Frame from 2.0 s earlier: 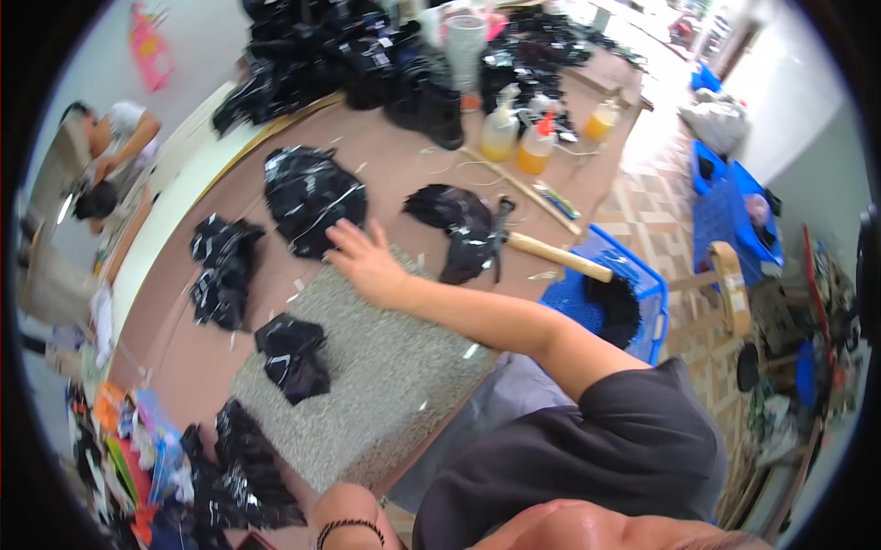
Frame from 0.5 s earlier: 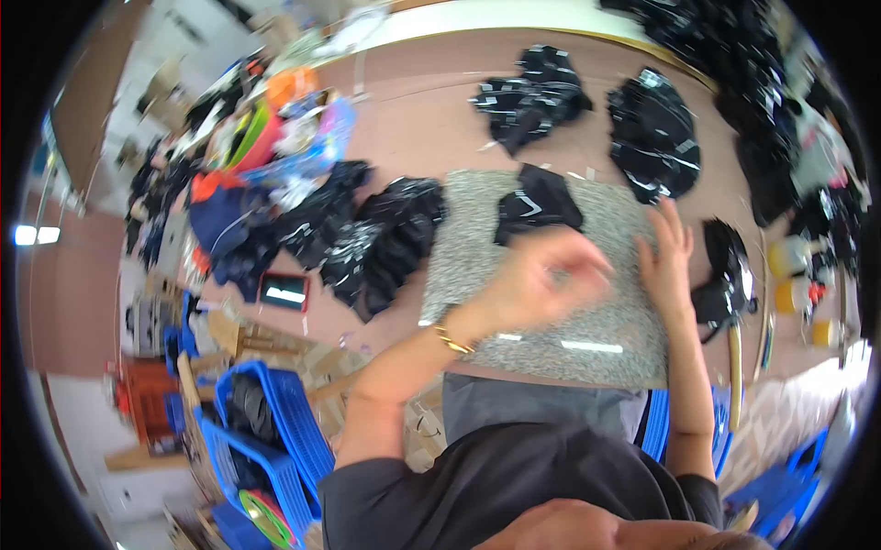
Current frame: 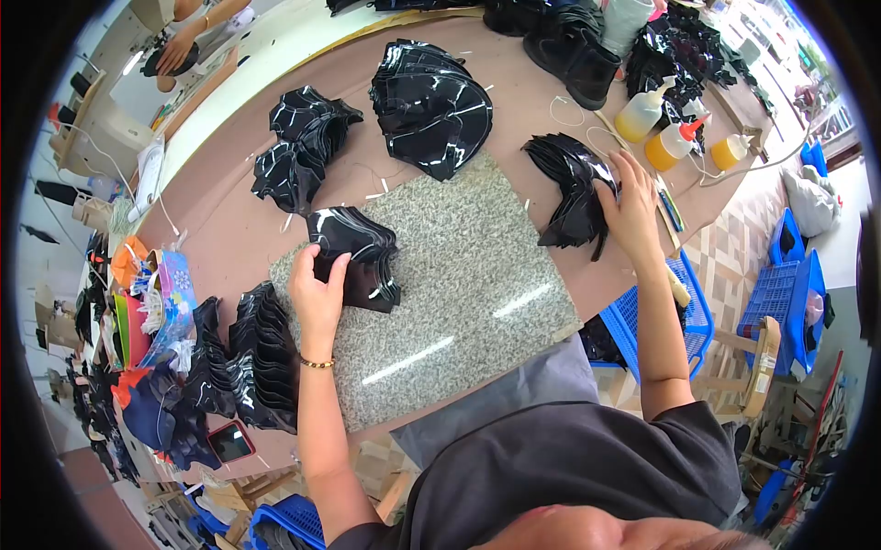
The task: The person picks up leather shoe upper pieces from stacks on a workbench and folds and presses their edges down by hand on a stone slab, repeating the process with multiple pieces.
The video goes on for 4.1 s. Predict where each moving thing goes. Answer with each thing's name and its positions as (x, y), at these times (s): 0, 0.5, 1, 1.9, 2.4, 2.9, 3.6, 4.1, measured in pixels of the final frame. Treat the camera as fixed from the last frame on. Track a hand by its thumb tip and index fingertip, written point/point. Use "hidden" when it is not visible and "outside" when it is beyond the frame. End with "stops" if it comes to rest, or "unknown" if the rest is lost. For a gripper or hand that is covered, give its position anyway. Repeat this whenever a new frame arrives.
glossy black leather shoe panel: (357, 253) (352, 256) (450, 328) (462, 321) (460, 322) (457, 319) stops
curved black leather strip: (584, 186) (584, 186) (584, 186) (589, 179) (591, 184) (519, 282) (508, 301) (507, 302)
left hand: (345, 255)/(320, 248) (336, 268)/(323, 268) (437, 331)/(424, 312) (493, 376)/(483, 328) (476, 370)/(489, 337) (481, 373)/(488, 332) (497, 371)/(483, 331) (490, 361)/(483, 321)
right hand: (600, 183)/(611, 155) (595, 178)/(607, 154) (594, 180)/(606, 153) (591, 180)/(607, 147) (600, 180)/(606, 173) (509, 293)/(500, 275) (493, 304)/(490, 288) (497, 309)/(498, 293)

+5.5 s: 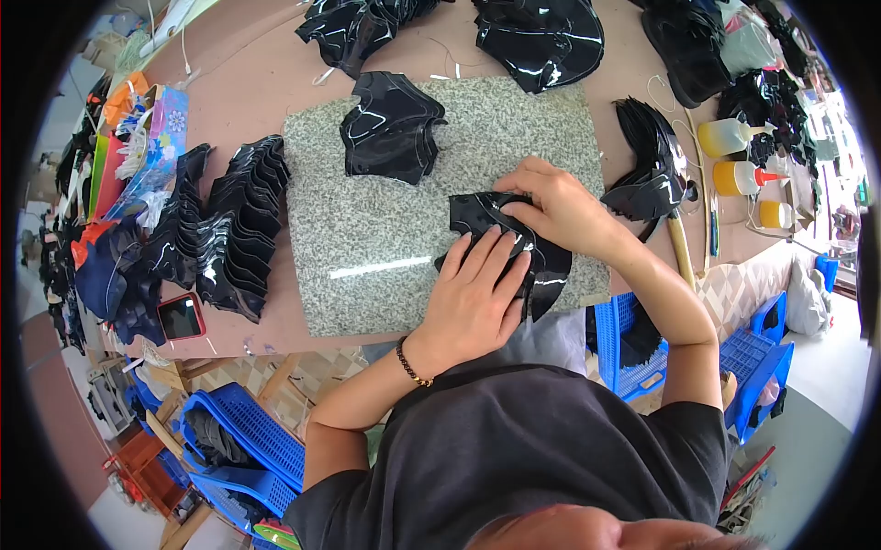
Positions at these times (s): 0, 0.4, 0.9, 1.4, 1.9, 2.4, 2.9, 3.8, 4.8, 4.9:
curved black leather strip: (546, 242) (543, 240) (543, 240) (544, 240) (542, 238) (548, 237) (542, 219) stops
left hand: (516, 303)/(525, 256) (515, 303)/(526, 256) (514, 301)/(524, 255) (516, 301)/(523, 248) (521, 326)/(520, 258) (493, 323)/(524, 288) (507, 290)/(526, 270) (509, 305)/(514, 283) (497, 330)/(509, 298) (495, 332)/(510, 300)
right hand: (510, 210)/(500, 186) (510, 205)/(502, 189) (510, 198)/(503, 191) (514, 202)/(506, 195) (540, 231)/(508, 209) (553, 312)/(545, 275) (567, 267)/(552, 242) (553, 284)/(543, 262) (549, 305)/(535, 271) (550, 309)/(536, 275)

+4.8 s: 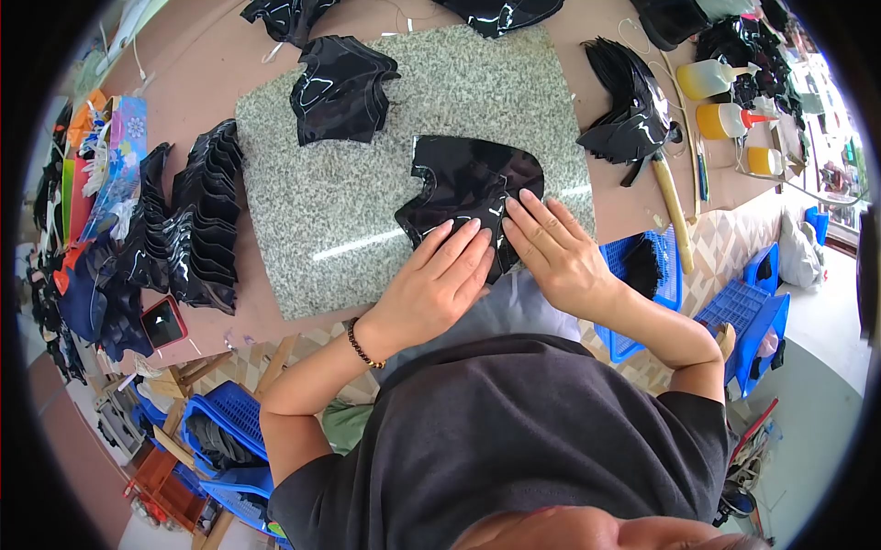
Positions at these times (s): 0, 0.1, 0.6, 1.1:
glossy black leather shoe panel: (454, 202) (455, 203) (457, 203) (466, 223)
curved black leather strip: (518, 166) (518, 167) (518, 172) (528, 218)
left hand: (477, 291)/(486, 254) (475, 293)/(486, 256) (484, 291)/(491, 258) (501, 192)/(484, 165)
right hand: (531, 259)/(511, 223) (532, 263)/(513, 227) (508, 300)/(501, 244) (532, 246)/(582, 179)

